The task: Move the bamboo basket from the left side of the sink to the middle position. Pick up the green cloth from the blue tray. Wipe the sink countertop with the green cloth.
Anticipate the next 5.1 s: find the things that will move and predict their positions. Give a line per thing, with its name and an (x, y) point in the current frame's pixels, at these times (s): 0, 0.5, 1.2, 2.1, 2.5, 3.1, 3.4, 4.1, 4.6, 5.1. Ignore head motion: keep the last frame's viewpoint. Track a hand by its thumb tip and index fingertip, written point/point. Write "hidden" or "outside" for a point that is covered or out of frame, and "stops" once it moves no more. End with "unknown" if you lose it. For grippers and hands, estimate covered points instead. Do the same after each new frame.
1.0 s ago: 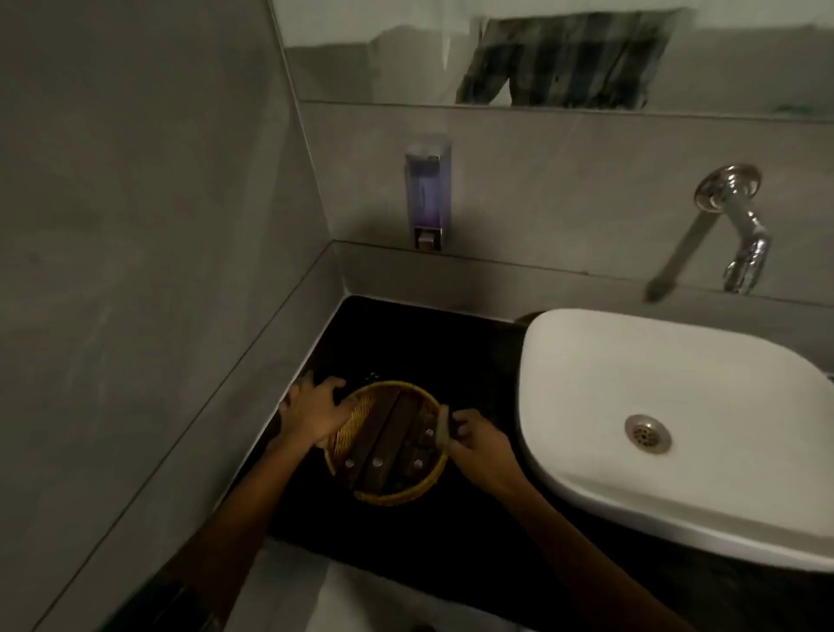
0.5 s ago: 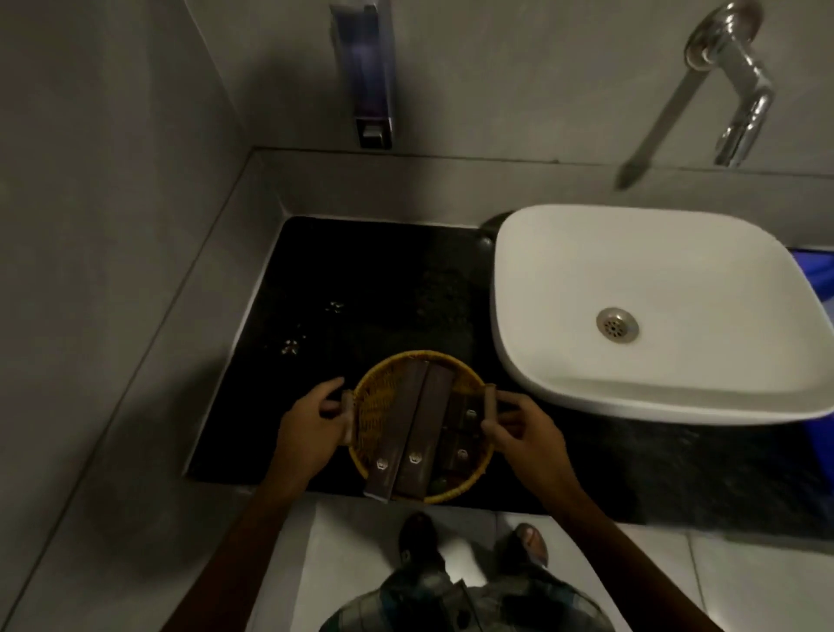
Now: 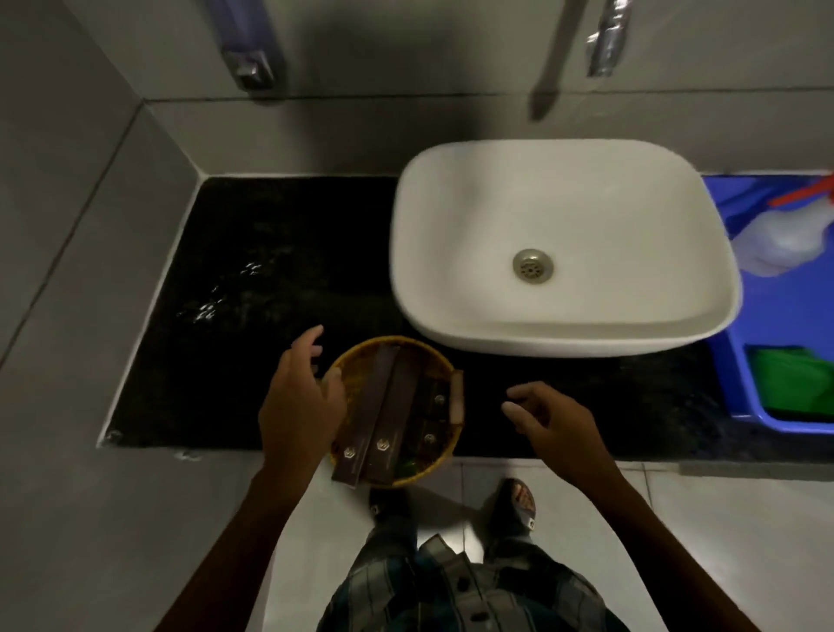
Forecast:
round bamboo basket with brown boxes: (392, 410) (392, 410) (392, 410) (392, 410) (392, 410) (392, 410) (392, 410) (392, 410) (392, 410) (356, 405)
folded green cloth: (792, 382) outside outside (145, 390) (170, 369) (252, 270) (207, 263) (281, 253) (236, 286) (237, 291)
left hand: (336, 367)/(318, 326) (807, 386)/(822, 347) (805, 360)/(804, 337) (134, 375)/(114, 354) (217, 373)/(186, 343) (285, 299)/(282, 269) (237, 271)/(223, 249) (308, 281)/(308, 254) (288, 313)/(281, 278) (268, 390)/(272, 356)
right hand: (507, 411)/(507, 396) (828, 388)/outside outside (202, 378)/(220, 350) (342, 262)/(369, 244) (346, 257)/(372, 241) (346, 255)/(373, 240) (357, 257)/(371, 241) (344, 318)/(343, 296) (390, 387)/(408, 362)

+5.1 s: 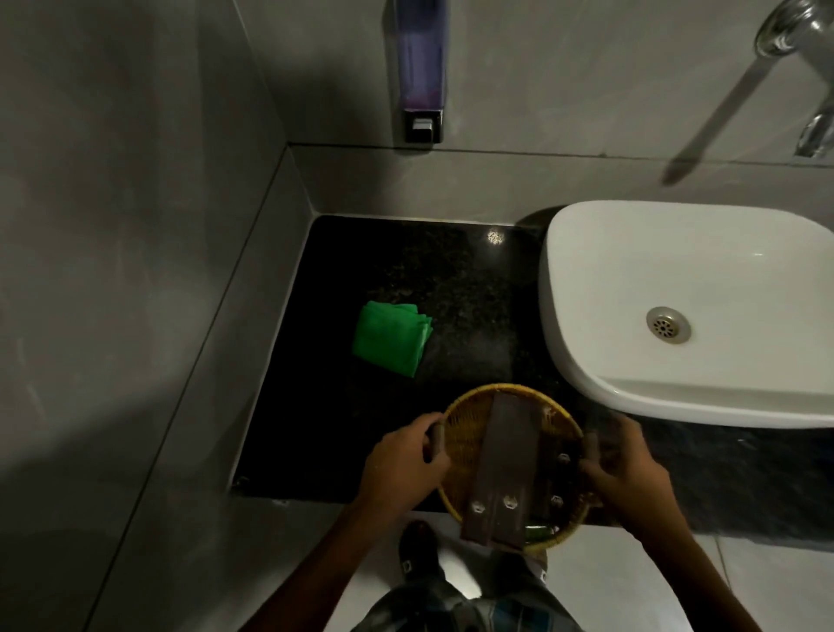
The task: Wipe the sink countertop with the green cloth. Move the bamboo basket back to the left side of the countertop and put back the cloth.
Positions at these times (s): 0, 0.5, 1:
round bamboo basket with brown boxes: (513, 465) (368, 443) (371, 444)
left hand: (439, 446)/(432, 407) (305, 403)/(299, 376) (393, 332)/(371, 324)
right hand: (572, 451)/(584, 424) (422, 443)/(442, 423) (447, 364)/(449, 357)

